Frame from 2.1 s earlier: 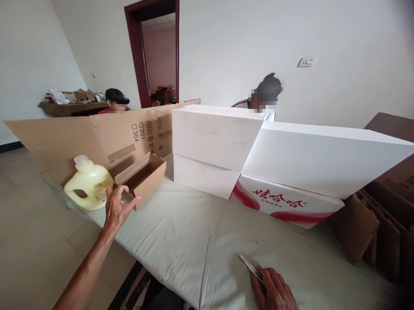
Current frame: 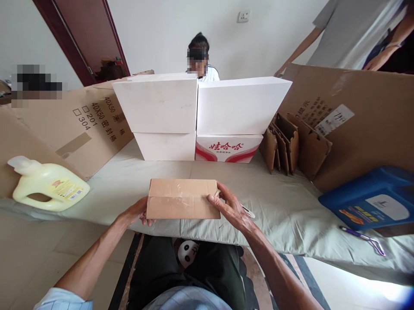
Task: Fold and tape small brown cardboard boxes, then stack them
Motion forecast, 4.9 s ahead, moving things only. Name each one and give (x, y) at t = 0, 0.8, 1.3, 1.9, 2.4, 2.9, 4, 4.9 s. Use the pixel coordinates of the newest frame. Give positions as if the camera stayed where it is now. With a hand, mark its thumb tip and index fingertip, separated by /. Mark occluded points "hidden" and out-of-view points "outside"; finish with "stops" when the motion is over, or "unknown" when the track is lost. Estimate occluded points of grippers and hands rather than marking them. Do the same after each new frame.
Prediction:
white utility knife: (248, 213) (230, 199) (228, 175) (171, 201) (170, 198) (167, 199) hidden hidden
small brown cardboard box: (183, 199) (182, 199) (182, 204) (175, 203) (172, 203) (171, 203) (177, 198) (177, 196)
left hand: (157, 202)/(159, 210) (157, 219)/(155, 182) (159, 227)/(155, 187) (160, 226)/(156, 185) (159, 226)/(156, 185) (160, 226)/(156, 185) (156, 219)/(153, 184) (150, 177)/(150, 187)
right hand: (208, 194)/(207, 183) (229, 203)/(231, 201) (230, 183)/(228, 184) (172, 201)/(180, 206) (170, 196)/(181, 203) (166, 196)/(182, 202) unknown

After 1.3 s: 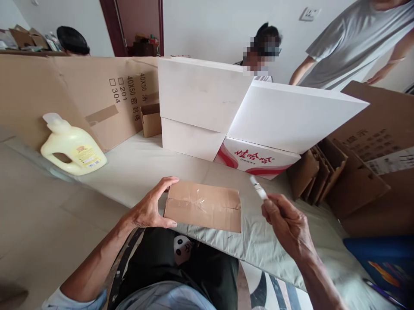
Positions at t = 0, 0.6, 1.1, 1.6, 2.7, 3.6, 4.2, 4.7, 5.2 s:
white utility knife: (260, 190) (195, 201) (194, 198) (191, 198) hidden hidden (272, 234) stops
small brown cardboard box: (203, 207) (197, 204) (193, 203) (192, 203) (198, 199) (201, 198) (198, 197) (202, 197) (202, 200)
left hand: (173, 223)/(178, 180) (175, 223)/(179, 179) (175, 223)/(179, 180) (176, 223)/(179, 179) (172, 214)/(176, 178) (177, 170)/(172, 179) (189, 171)/(192, 171) (184, 188)/(192, 182) (183, 192)/(182, 183)
right hand: (262, 201)/(257, 200) (199, 203)/(204, 210) (197, 197)/(205, 207) (192, 196)/(206, 206) unknown

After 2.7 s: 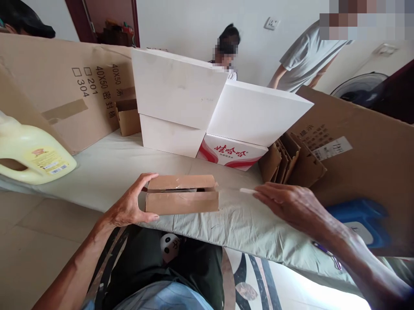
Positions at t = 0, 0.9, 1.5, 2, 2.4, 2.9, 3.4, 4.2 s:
small brown cardboard box: (182, 195) (185, 194) (182, 193) (185, 193) (186, 195) (193, 192) (195, 190) (187, 196)
left hand: (156, 213)/(159, 175) (159, 168)/(155, 177) (171, 168)/(175, 168) (168, 185)/(175, 179) (167, 189)/(165, 181) (164, 200)/(154, 172) (167, 171)/(153, 153) (160, 178)/(154, 172)

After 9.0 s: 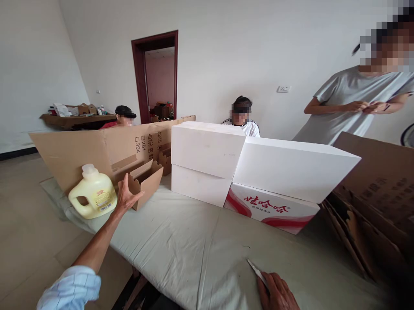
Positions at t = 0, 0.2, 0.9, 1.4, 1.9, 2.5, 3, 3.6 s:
white utility knife: (258, 272) (263, 270) (297, 307) (297, 307) (297, 307) hidden hidden (279, 236)
small brown cardboard box: (146, 183) (144, 202) (196, 244) (199, 256) (207, 270) (218, 262) (213, 257) (219, 255)
left hand: (143, 191)/(126, 173) (137, 212)/(118, 191) (171, 257)/(168, 214) (174, 221)/(180, 219) (180, 233)/(178, 251) (181, 271)/(185, 210) (183, 260)/(178, 217) (189, 264)/(184, 224)
right hand: (257, 278)/(257, 277) (261, 273)/(260, 275) (233, 277)/(233, 249) (241, 309)/(236, 254) (247, 274)/(232, 250) (250, 240)/(234, 249) (252, 253)/(245, 256) (284, 248)/(283, 260)

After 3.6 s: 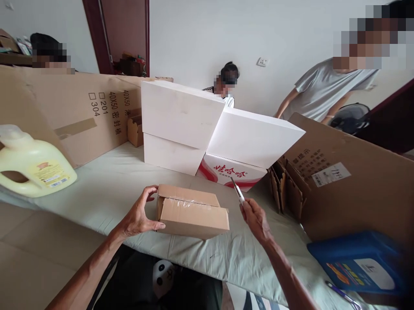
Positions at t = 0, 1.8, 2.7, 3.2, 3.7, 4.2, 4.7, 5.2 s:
white utility knife: (239, 193) hidden hidden (245, 270) (245, 270) (245, 270) hidden hidden
small brown cardboard box: (191, 213) (191, 214) (187, 220) (191, 225) (185, 222) (191, 220) (195, 216) (188, 213)
left hand: (164, 223)/(159, 191) (162, 224)/(159, 192) (152, 226)/(173, 199) (155, 228)/(179, 204) (148, 225)/(168, 210) (150, 208)/(163, 205) (158, 197)/(152, 193) (158, 185)/(152, 165)

